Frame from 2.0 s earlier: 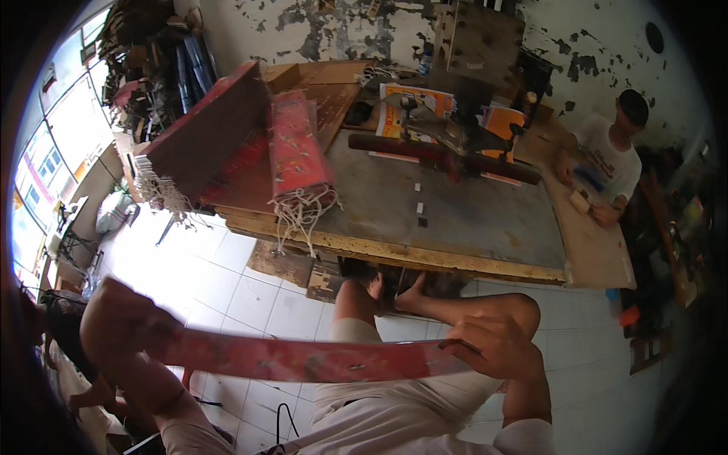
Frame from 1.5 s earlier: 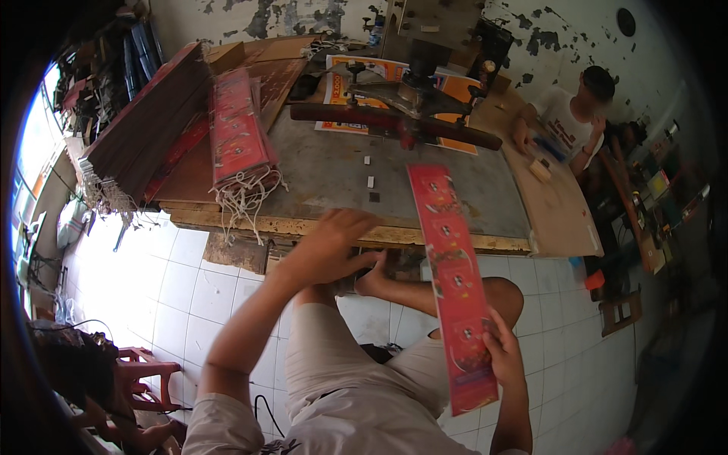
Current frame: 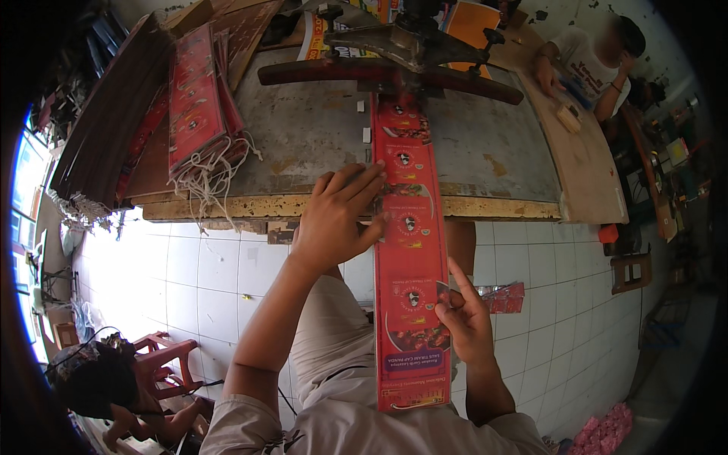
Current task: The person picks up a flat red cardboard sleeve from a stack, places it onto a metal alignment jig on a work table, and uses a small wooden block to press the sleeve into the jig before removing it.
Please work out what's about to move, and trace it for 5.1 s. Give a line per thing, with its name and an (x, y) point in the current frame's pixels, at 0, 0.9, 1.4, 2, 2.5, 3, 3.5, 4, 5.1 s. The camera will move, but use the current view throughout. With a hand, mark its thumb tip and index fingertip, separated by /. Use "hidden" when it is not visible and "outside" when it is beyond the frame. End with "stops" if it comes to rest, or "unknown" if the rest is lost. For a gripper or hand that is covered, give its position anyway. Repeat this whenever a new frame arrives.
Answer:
small wooden block: (568, 118) (568, 118) (566, 117) (548, 162) (407, 142) (398, 124) (398, 123) (416, 142) (571, 122)
left hand: (381, 215)/(382, 174) (382, 215)/(380, 177) (379, 220)/(379, 176) (383, 214)/(380, 174) (382, 213)/(377, 173) (379, 217)/(378, 176) (379, 219)/(377, 178) (373, 221)/(371, 183) (360, 234)/(357, 207)
right hand: (437, 305)/(450, 259) (559, 140)/(571, 125) (561, 128)/(565, 112) (550, 190)/(555, 169) (413, 184)/(399, 157) (405, 150)/(397, 126) (409, 148)/(408, 129) (426, 186)/(425, 164) (561, 146)/(569, 134)

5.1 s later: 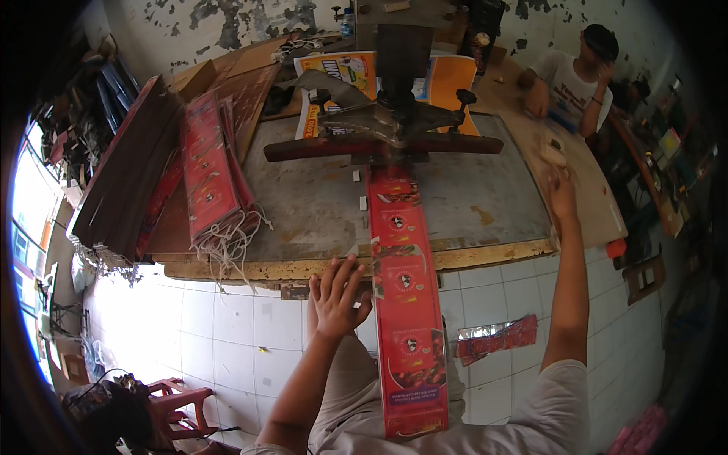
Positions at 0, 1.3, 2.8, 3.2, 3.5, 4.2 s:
long red printed cardboard sleeve: (406, 291) (408, 252) (404, 268) stops
left hand: (363, 290)/(358, 267) (382, 280)/(380, 243) (383, 278)/(376, 243) (375, 275)/(377, 242) (368, 274)/(377, 241) (388, 279)/(376, 243)
right hand: (548, 178)/(553, 164) (401, 221)/(404, 186) (415, 253)/(420, 216) stops

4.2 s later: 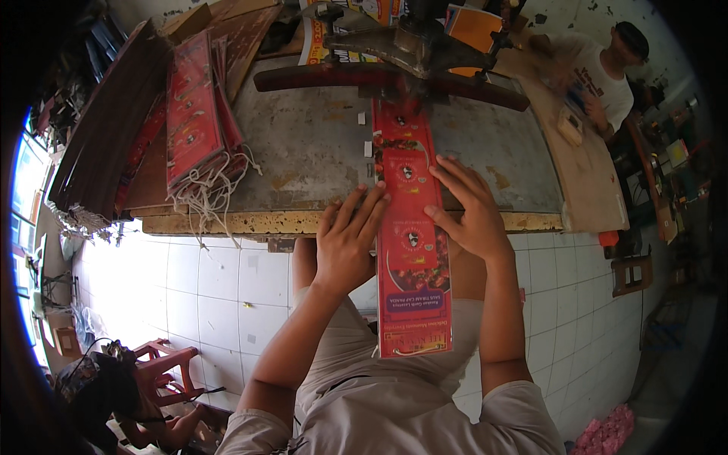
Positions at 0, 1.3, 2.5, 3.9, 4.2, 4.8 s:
small wooden block: (571, 125) (570, 127) (406, 137) (434, 182) (558, 147) (572, 132)
left hand: (393, 237)/(383, 195) (377, 236)/(385, 198) (382, 232)/(385, 196) (370, 247)/(367, 211) (366, 248)/(361, 220) (365, 248)/(363, 223)
right hand: (425, 211)/(434, 169) (563, 136)/(572, 121) (412, 170)/(402, 144) (454, 220)/(456, 196) (558, 159)/(564, 150) (549, 174)/(558, 158)

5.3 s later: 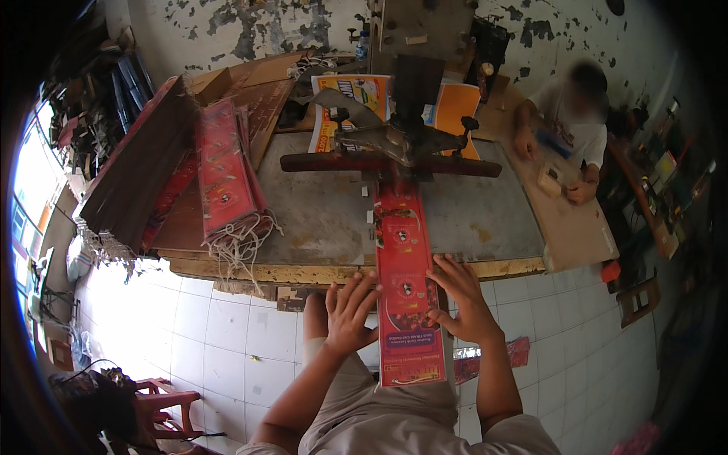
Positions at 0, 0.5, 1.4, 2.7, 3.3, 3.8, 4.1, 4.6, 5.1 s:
long red printed cardboard sleeve: (406, 279) (406, 258) (403, 249) stops
small wooden block: (551, 180) (551, 180) (551, 180) (551, 180) (547, 185) (433, 256) (398, 220) (391, 206) (392, 206)
left hand: (388, 315)/(378, 286) (395, 318)/(386, 282) (382, 285)/(383, 243) stops
right hand: (424, 316)/(430, 273) (421, 298)/(428, 254) (412, 260)/(423, 221) (437, 245)/(442, 215) (548, 190)/(549, 176) (450, 292)/(441, 265) (405, 252)/(394, 227) (398, 226)/(394, 204) (403, 226)/(404, 210)

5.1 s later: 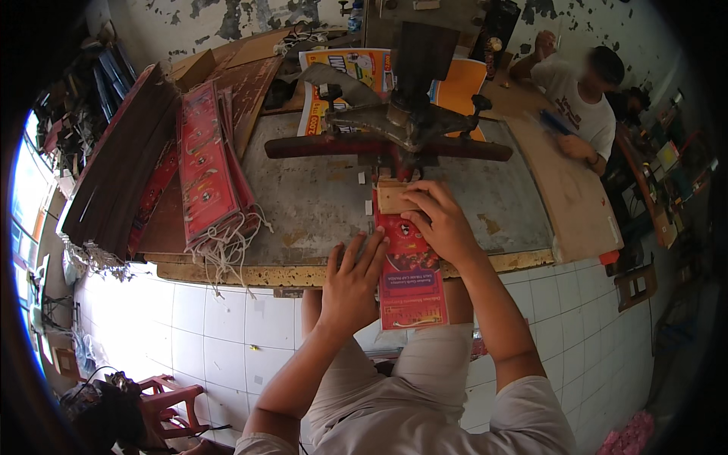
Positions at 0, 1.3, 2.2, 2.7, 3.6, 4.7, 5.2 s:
long red printed cardboard sleeve: (407, 241) (396, 282) (392, 269) (407, 228) (399, 200) (400, 209) (399, 210)
small wooden block: (395, 197) (557, 164) (557, 173) stops
left hand: (386, 282)/(383, 239) outside (351, 246)/(338, 241) (362, 130)/(357, 117) (359, 132)/(356, 121) (381, 263)/(376, 235) (381, 262)/(377, 234)
right hand: (405, 215)/(406, 197) (556, 181)/(563, 169) (420, 334)/(425, 283) (415, 331)/(420, 284) (409, 281)/(411, 238) (406, 259)/(409, 220) (408, 259)/(410, 221)

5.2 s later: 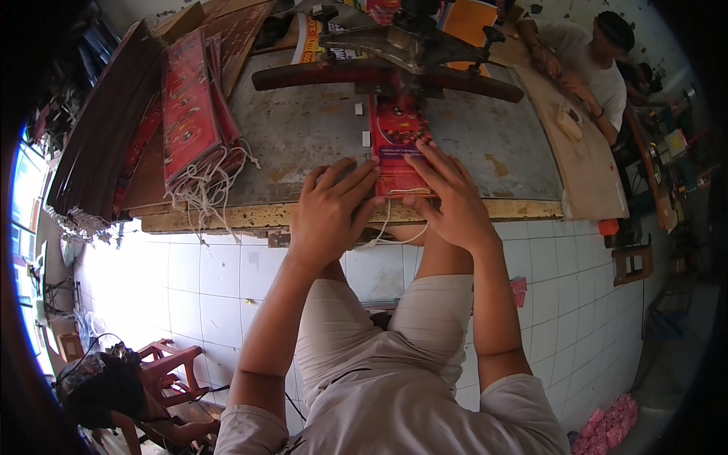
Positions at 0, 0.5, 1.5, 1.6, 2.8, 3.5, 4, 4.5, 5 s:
long red printed cardboard sleeve: (399, 142) (399, 139) (408, 136) (408, 137) (402, 157) (403, 159) (398, 144) stops
small wooden block: (569, 123) (569, 123) (532, 152) (522, 156) (399, 128) (402, 129) (555, 139) (574, 118) (569, 117)
left hand: (379, 202)/(374, 170) (380, 203)/(375, 171) (439, 237)/(433, 192) (441, 237)/(434, 192) (436, 241)/(434, 196) (433, 241)/(436, 196) (352, 235)/(334, 213) stops
right hand: (408, 200)/(411, 157) (409, 198)/(413, 159) (539, 181)/(540, 156) (532, 193)/(535, 166) (412, 153)/(409, 131) (413, 155)/(414, 130) (557, 154)/(561, 145) (568, 145)/(571, 134) (546, 147)/(552, 136)

